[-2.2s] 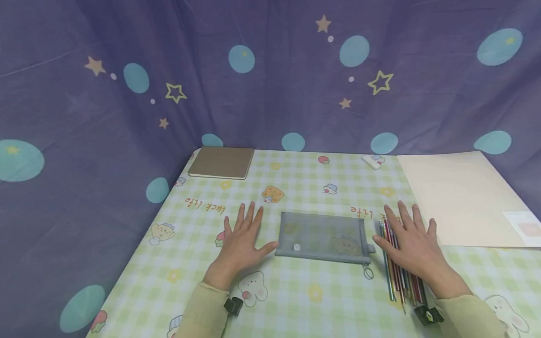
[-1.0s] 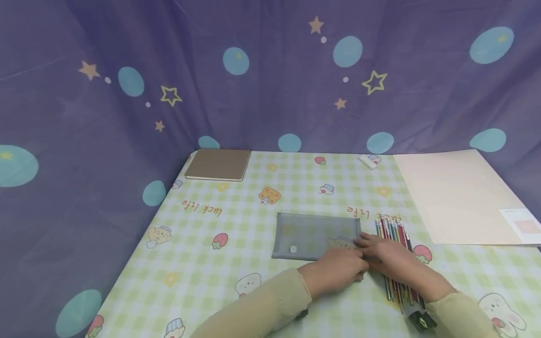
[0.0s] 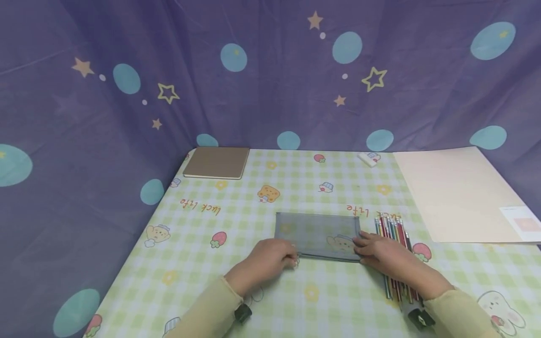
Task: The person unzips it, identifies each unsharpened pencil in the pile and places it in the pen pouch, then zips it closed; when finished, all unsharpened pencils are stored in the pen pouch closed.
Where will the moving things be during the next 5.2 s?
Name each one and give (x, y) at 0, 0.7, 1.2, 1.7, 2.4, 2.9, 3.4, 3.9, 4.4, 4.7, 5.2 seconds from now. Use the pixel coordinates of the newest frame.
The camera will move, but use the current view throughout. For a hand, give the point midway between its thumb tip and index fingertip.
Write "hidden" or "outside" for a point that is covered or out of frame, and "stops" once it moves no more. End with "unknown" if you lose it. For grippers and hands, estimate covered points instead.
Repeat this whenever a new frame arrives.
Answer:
gray mesh pen pouch: (317, 237) (317, 238) (317, 238) (319, 236) (311, 223) stops
red unsharpened pencil: hidden hidden hidden hidden (409, 261) (409, 261) (409, 259) (415, 242) (368, 218) (349, 219) (331, 225)
dark green sharpened pencil: hidden hidden hidden hidden (433, 277) (445, 286) stops
left hand: (289, 264) (263, 266) (277, 255) (278, 252) (284, 248) (287, 248) (289, 247) (290, 247) (294, 248) stops
right hand: (351, 255) (352, 255) (351, 254) (363, 240) (403, 245) (401, 250) (401, 252) (407, 229) (365, 213) (347, 214) (322, 225)

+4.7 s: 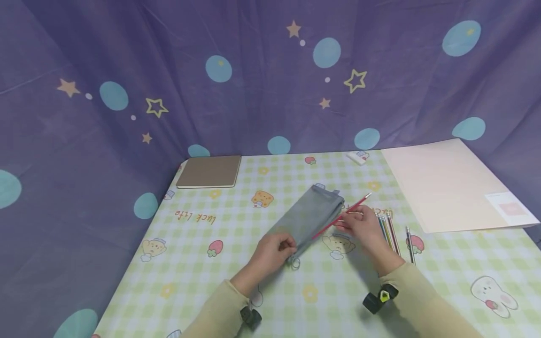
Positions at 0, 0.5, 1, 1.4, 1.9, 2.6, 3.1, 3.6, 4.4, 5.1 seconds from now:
red unsharpened pencil: (341, 217) (324, 225) (317, 225) (310, 224) stops
red unsharpened pencil: hidden (397, 251) (397, 251) (397, 251) (397, 251) (397, 251) (397, 251) (398, 252) (396, 241) (356, 220)
right hand: (339, 212) (316, 225) (311, 227) (309, 229) (325, 227) (374, 228) (389, 238) (389, 242) (390, 229) (353, 213)

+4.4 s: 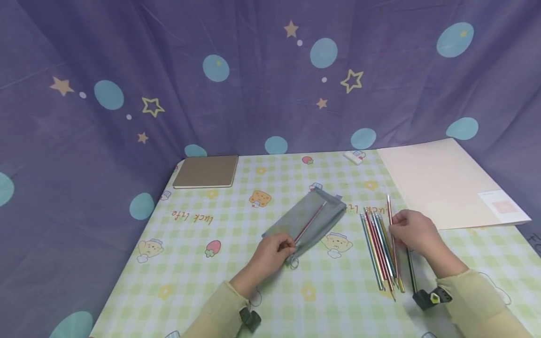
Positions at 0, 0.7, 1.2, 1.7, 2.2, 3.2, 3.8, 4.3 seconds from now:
red unsharpened pencil: (393, 239) (354, 219) (334, 220) (320, 227) (310, 222) stops
right hand: (386, 228) (351, 212) (328, 219) (312, 227) (311, 227) (353, 224) (379, 233) (380, 237)

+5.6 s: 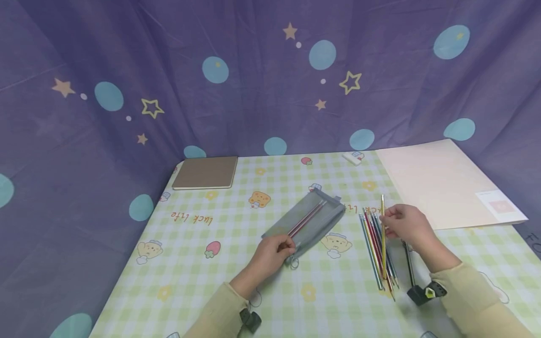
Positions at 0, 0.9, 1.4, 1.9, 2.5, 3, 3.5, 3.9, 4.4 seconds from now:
yellow unsharpened pencil: (384, 238) (337, 225) (335, 220) (325, 225) (311, 223) stops
right hand: (376, 219) (341, 216) (339, 210) (321, 222) (315, 222) (325, 225) (356, 224) (365, 231) (367, 236)

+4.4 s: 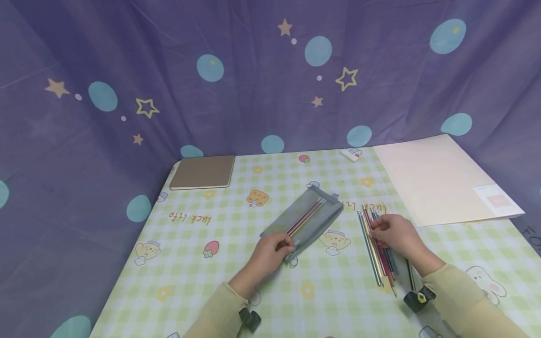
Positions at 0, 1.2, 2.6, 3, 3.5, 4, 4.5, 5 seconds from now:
red unsharpened pencil: (375, 244) (377, 243) (345, 214) (331, 222) (317, 223) (312, 222) stops
right hand: (365, 233) (363, 234) (336, 211) (320, 221) (307, 226) (307, 226) (315, 228) (345, 224)

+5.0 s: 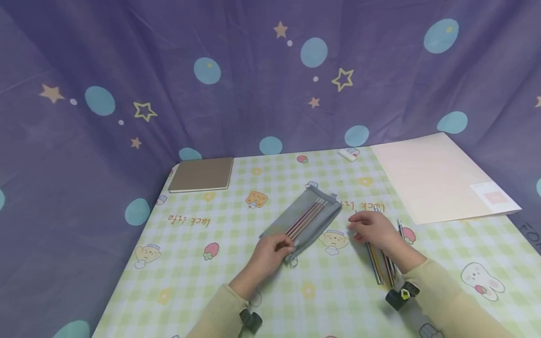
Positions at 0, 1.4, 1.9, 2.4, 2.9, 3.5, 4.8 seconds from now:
teal unsharpened pencil: (373, 263) (366, 243) (365, 238) (355, 222) (338, 217) (321, 226) (315, 226)
right hand: (343, 224) (359, 238) (359, 235) (351, 215) (338, 213) (310, 226) (331, 218)

